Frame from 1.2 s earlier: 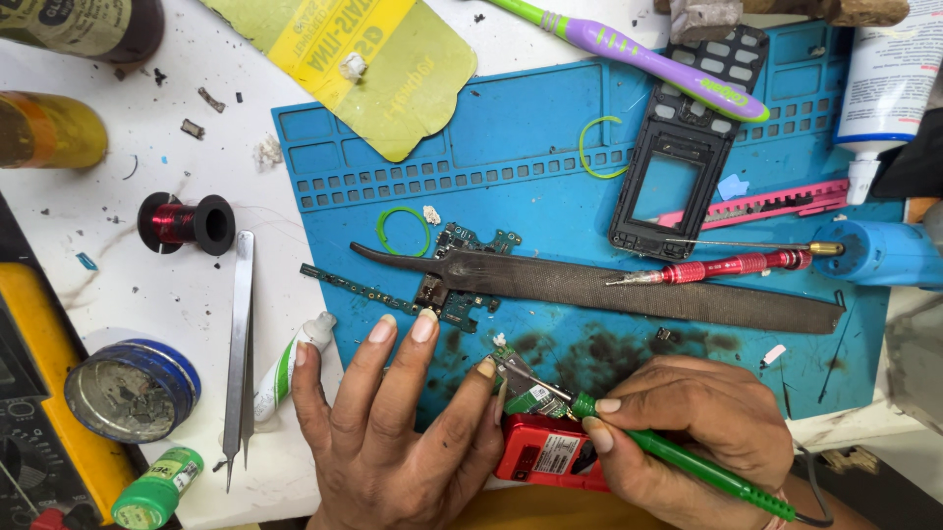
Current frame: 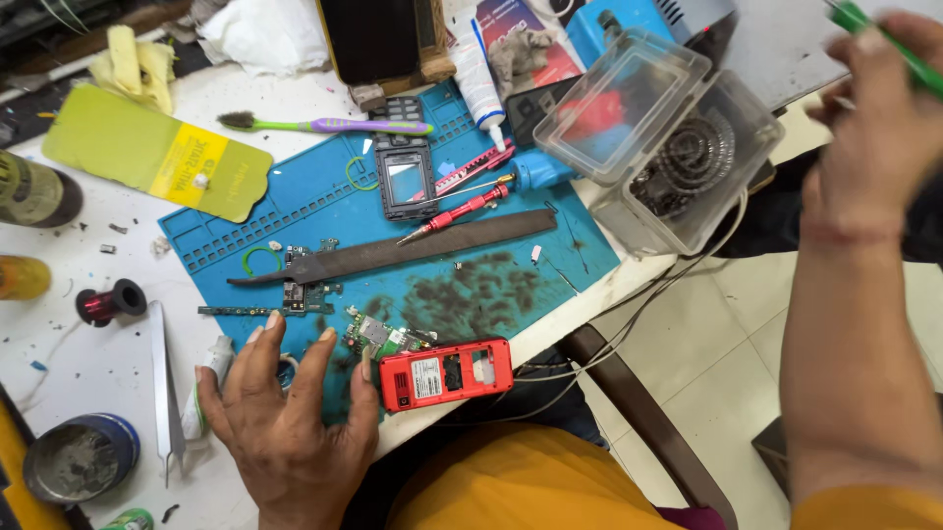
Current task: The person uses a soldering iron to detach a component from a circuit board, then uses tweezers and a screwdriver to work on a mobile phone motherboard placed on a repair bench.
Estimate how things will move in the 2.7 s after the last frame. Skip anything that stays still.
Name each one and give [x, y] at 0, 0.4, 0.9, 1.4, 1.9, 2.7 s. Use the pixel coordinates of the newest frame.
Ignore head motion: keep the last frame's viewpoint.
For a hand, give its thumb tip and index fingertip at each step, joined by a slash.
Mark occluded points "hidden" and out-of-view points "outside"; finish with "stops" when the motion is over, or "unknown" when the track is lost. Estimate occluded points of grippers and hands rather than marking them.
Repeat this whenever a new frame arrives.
green soldering iron: [890, 46] outside outside hidden hidden hidden
red phone housing: [446, 374] [446, 374] [446, 374] [446, 374] [431, 376] [425, 347]
left hand: [365, 371]/[331, 341] [347, 375]/[314, 348] [324, 368]/[305, 339] [285, 385]/[266, 354] [308, 413]/[267, 392] [355, 446]/[360, 415]
right hand: [865, 63]/[877, 41] outside outside/[764, 3] unknown

